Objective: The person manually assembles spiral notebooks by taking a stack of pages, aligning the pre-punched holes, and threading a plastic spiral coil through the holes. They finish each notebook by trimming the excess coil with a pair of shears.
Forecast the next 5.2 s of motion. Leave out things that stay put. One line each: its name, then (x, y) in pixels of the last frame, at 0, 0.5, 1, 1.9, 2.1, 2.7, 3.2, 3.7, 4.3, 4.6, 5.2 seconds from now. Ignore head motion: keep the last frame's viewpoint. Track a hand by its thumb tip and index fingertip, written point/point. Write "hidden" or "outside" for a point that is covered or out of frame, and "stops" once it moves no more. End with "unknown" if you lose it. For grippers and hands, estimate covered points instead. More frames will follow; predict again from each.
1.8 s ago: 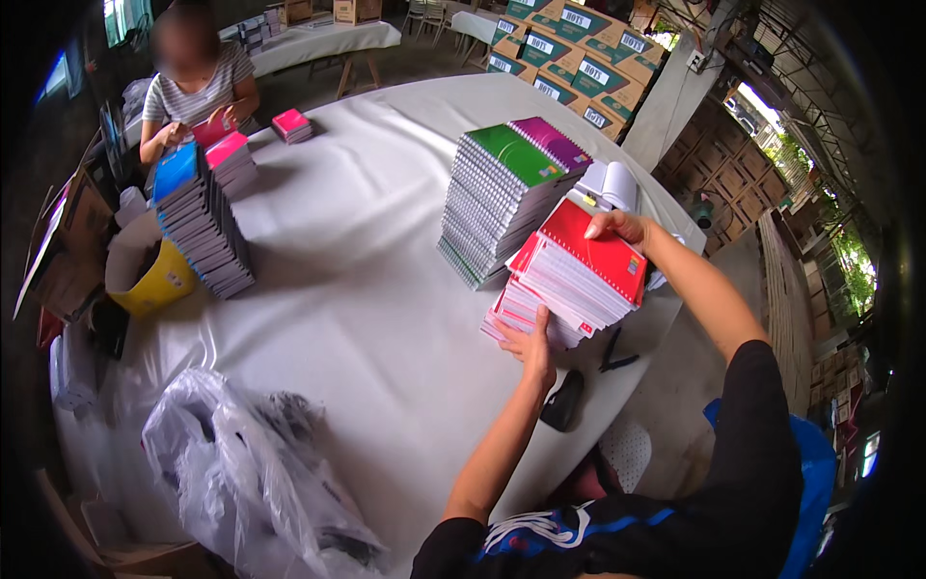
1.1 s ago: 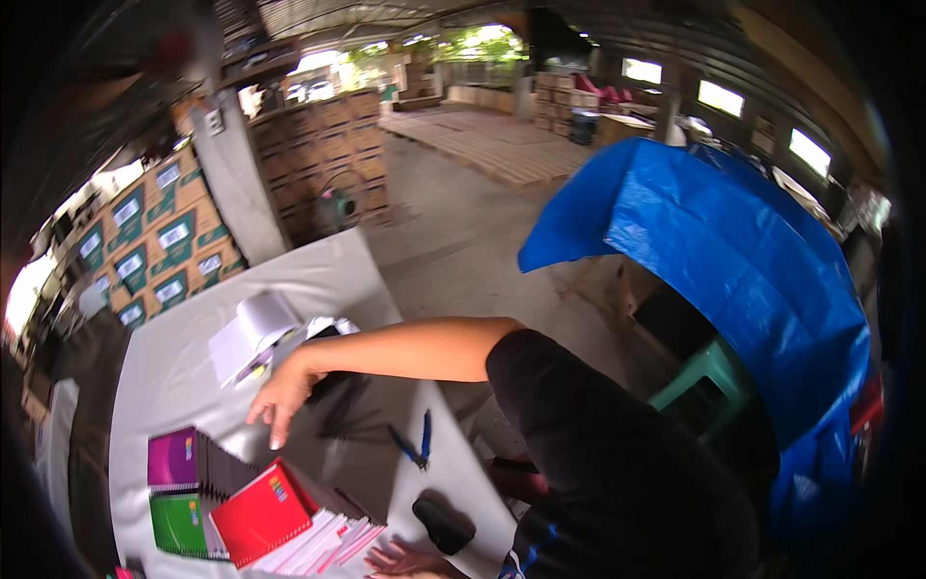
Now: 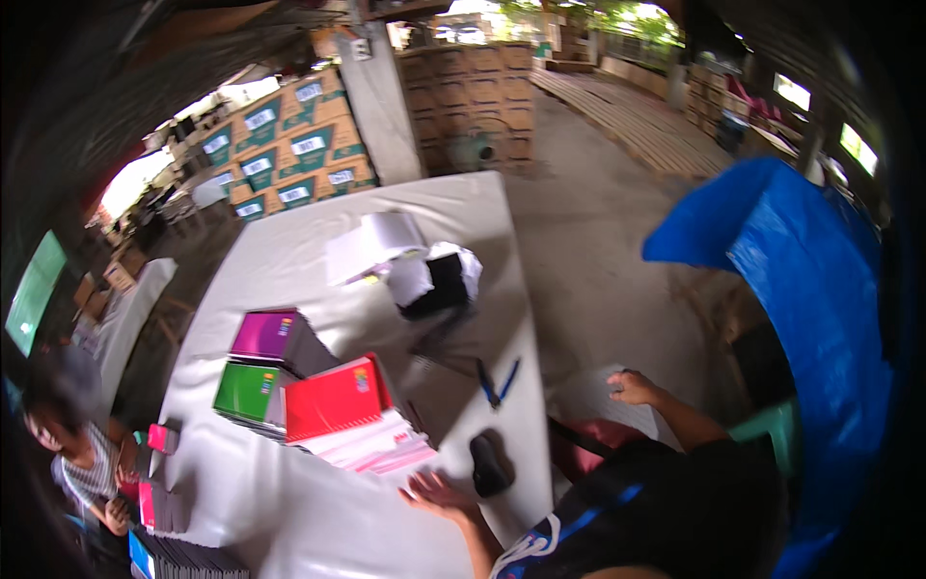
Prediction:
small red notebook: (333, 400) (335, 416) (288, 374) (508, 497) (513, 495) (503, 475) (503, 469) (503, 469) (501, 467) (503, 467) (504, 458)
black rubber pad: (491, 463) (491, 463) (491, 463) (458, 435) stops
black spiral coil: hidden hidden hidden hidden hidden hidden (427, 321) (504, 410) (509, 409) (517, 413) (525, 399)
left hand: (412, 497)/(397, 488) (398, 444)/(338, 447) (351, 407)/(303, 412) (510, 488)/(502, 486) (517, 456)/(502, 481) (502, 437)/(499, 463) (503, 434)/(503, 456) (503, 434)/(504, 457) (503, 433)/(498, 458) (508, 434)/(497, 458) (512, 426)/(502, 457)
right hand: (610, 397)/(607, 382) (334, 398)/(321, 379) (299, 372)/(277, 342) (463, 436)/(440, 439) (442, 377)/(414, 356) (421, 325)/(406, 321) (438, 316)/(409, 318) (506, 422)/(496, 424) (516, 424)/(504, 429) (515, 422)/(503, 424) (470, 418)/(456, 424)

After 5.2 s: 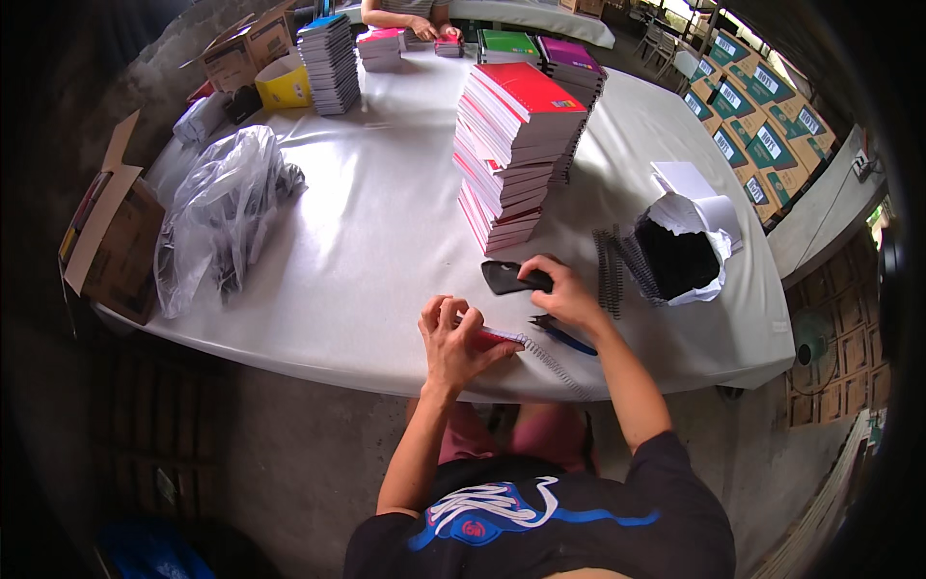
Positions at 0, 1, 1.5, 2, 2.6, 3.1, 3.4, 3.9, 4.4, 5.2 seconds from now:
black rubber pad: (517, 276) (494, 310) (574, 328) (563, 324) (538, 329) (529, 315) (552, 329) (502, 327) (489, 307) (471, 273)
black spiral coil: (550, 363) (554, 372) (564, 369) (560, 363) (568, 363) (559, 356) (552, 357) (532, 345) (509, 331) (492, 314)
left hand: (515, 347)/(476, 327) (517, 350)/(475, 329) (511, 355)/(475, 333) (521, 352)/(474, 328) (521, 347)/(477, 323) (516, 349)/(479, 323) (513, 346)/(480, 321) (511, 344)/(469, 315) (508, 338)/(451, 302) (447, 321)/(408, 292)
right hand: (529, 296)/(521, 278) (521, 316)/(507, 297) (578, 328)/(568, 317) (556, 332)/(556, 318) (536, 329)/(535, 321) (529, 317)/(527, 310) (534, 327)/(525, 318) (514, 324)/(501, 316) (504, 312)/(487, 302) (557, 348)/(566, 309)

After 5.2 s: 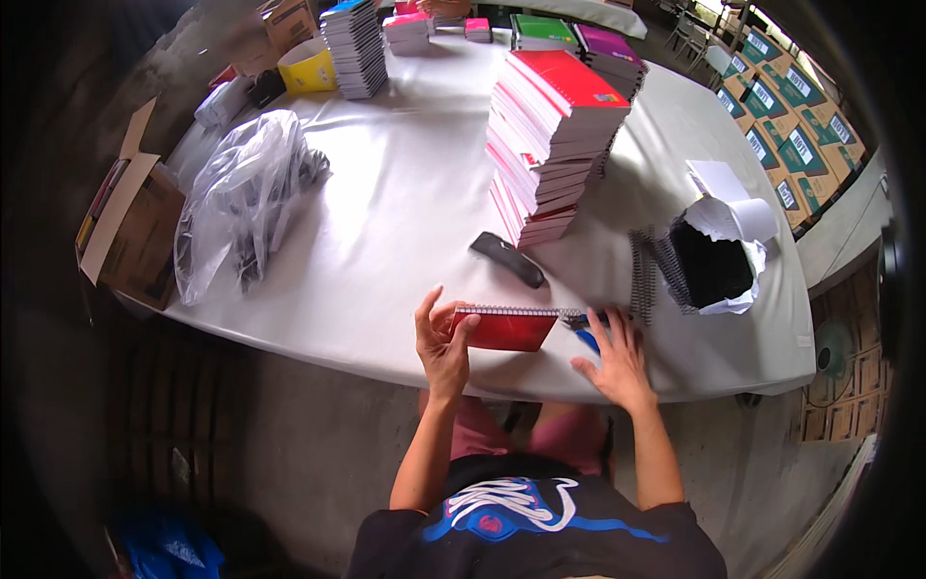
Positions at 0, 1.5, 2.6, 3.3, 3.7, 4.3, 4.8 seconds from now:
small red notebook: (503, 329) (413, 305) (378, 293) stops
small red notebook: (570, 80) (570, 80) (492, 271) (485, 341) (481, 339) (482, 336) (489, 335)
black spiral coil: (521, 311) (392, 281) (356, 280) stops
black spiral coil: hidden hidden hidden (663, 243) (606, 312) (554, 338) (560, 341)
left hand: (475, 317)/(435, 285) (377, 318)/(348, 313) (476, 271)/(471, 238) (540, 338)/(504, 327) (533, 339)/(501, 332) (530, 343)/(500, 331) (530, 349)/(502, 325)
right hand: (586, 349)/(597, 309) (585, 328)/(594, 302) (527, 304)/(550, 276) (670, 243)/(667, 226) (589, 322)/(572, 281) (546, 348)/(532, 329) (550, 345)/(537, 329)

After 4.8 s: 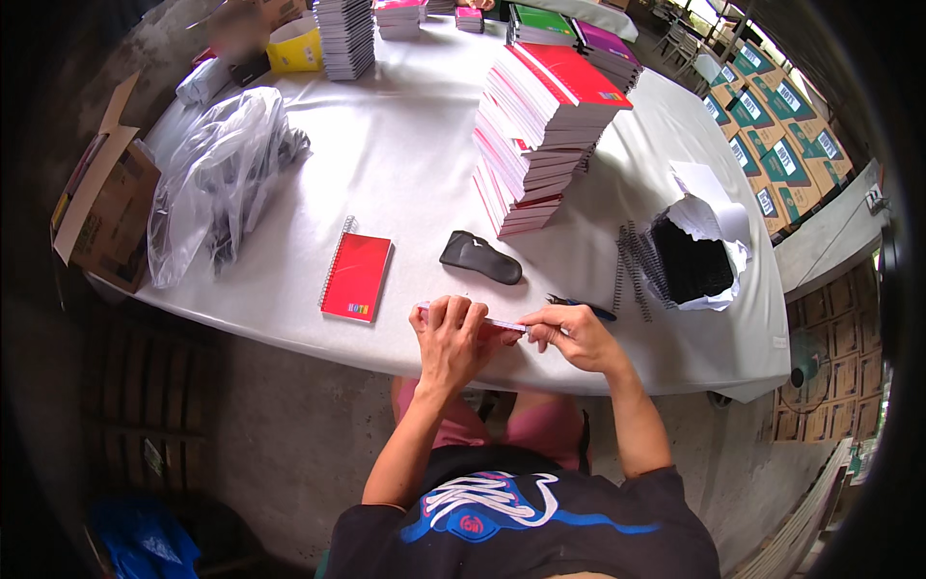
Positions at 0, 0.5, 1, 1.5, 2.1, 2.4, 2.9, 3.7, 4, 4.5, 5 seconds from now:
small red notebook: (472, 323) (482, 332) (481, 336) (480, 332) (483, 336) (487, 328) (481, 298) (474, 291) (417, 283) (365, 274) (360, 277)
black rubber pad: (482, 258) (490, 255) (525, 321) (545, 324) (483, 291) (506, 252) (494, 263) stops
blue-handled cutters: (583, 308) (583, 308) (583, 308) (583, 308) (583, 308) (583, 308) (603, 310) (495, 367) (571, 320) (579, 328) (579, 328)
black spiral coil: (541, 331) (564, 359) (562, 352) (542, 344) (500, 333) (504, 319) (494, 291) (485, 286) (405, 252) (395, 284) (387, 291)
left hand: (509, 338)/(482, 313) (513, 346)/(477, 324) (513, 344)/(475, 325) (494, 336)/(455, 308) (497, 342)/(437, 296) (462, 304)/(439, 292) (466, 310)/(427, 275) (465, 314)/(421, 292) (369, 298)/(351, 282) (313, 281)/(286, 258) (357, 298)/(338, 278)
right hand: (531, 335)/(518, 319) (508, 264)/(504, 254) (543, 326)/(526, 312) (554, 328)/(541, 316) (510, 308)/(488, 292) (538, 280)/(528, 245) (593, 332)/(606, 295) (510, 370)/(482, 351) (565, 340)/(576, 306) (380, 249)/(387, 214) (388, 230)/(401, 191)

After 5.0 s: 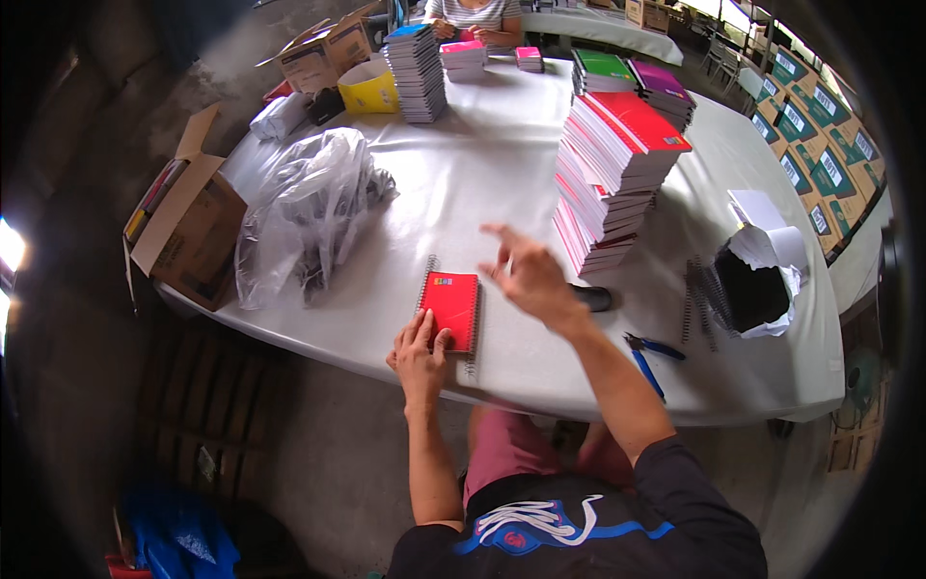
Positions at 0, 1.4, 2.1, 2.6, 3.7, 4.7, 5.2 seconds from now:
small red notebook: (639, 122) (540, 349) (547, 353) (548, 353) (554, 359) (571, 362) (566, 358)
black rubber pad: (590, 298) (590, 298) (590, 298) (590, 298) (639, 341) (587, 337) (567, 338)
black spiral coil: hidden (696, 279) (621, 348) (623, 360) (623, 378) (609, 370) (591, 363)
left hand: (447, 330)/(429, 311) (583, 360)/(558, 339) (588, 363)/(562, 350) (591, 364)/(562, 349) (588, 374)/(558, 349) (583, 372)/(543, 334) (576, 372)/(527, 327)
right hand: (483, 268)/(493, 232) (706, 299)/(715, 262) (610, 357)/(607, 341) (606, 366)/(601, 354) (624, 355)/(618, 335) (607, 339)/(592, 324) (585, 343)/(564, 330)

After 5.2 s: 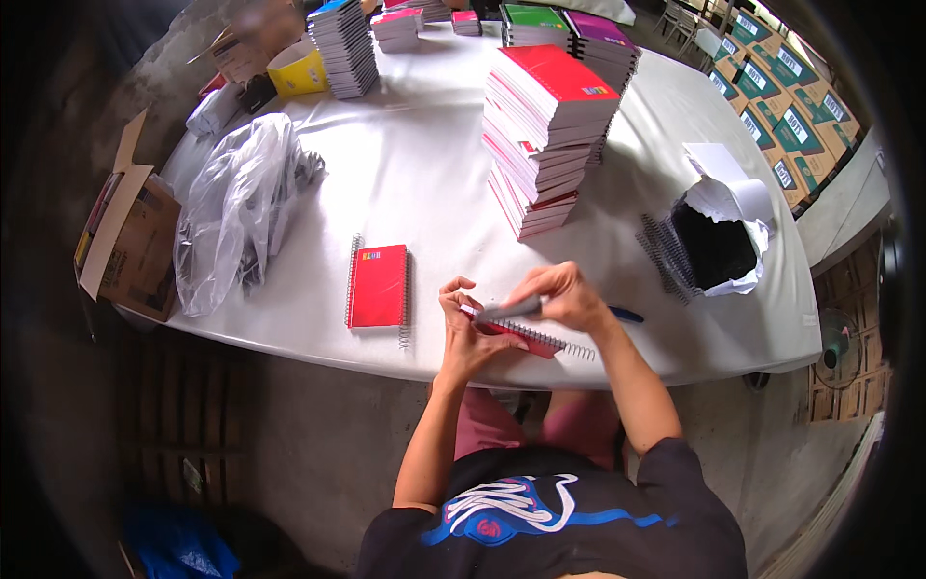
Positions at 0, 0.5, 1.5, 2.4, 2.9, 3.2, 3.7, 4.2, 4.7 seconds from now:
small red notebook: (509, 330) (505, 326) (511, 303) (380, 284) stops
small red notebook: (560, 74) (560, 74) (560, 74) (560, 74) (560, 74) (558, 65) (501, 287) (494, 330) (498, 333)
black rubber pad: (509, 308) (553, 254) stops
blue-handled cutters: (616, 314) (594, 324) (524, 367) (607, 322) stops
black spiral coil: (535, 334) (518, 307) (524, 289) (351, 276) stops
black spiral coil: hidden hidden hidden hidden hidden hidden hidden (666, 244) (578, 315)
left hand: (526, 342)/(467, 299) (481, 314)/(450, 285) (501, 317)/(438, 292) (360, 316)/(346, 307) (390, 330)/(358, 310) (388, 328)/(350, 305) (503, 294)/(501, 282) (543, 336)/(501, 317) (544, 333)/(514, 327)
right hand: (529, 312)/(504, 300) (594, 337)/(608, 295) (549, 362)/(513, 350) (389, 267)/(390, 234) (591, 57)/(628, 27) (573, 86)/(603, 76) (532, 325)/(546, 283) (673, 245)/(672, 227) (568, 318)/(565, 312)

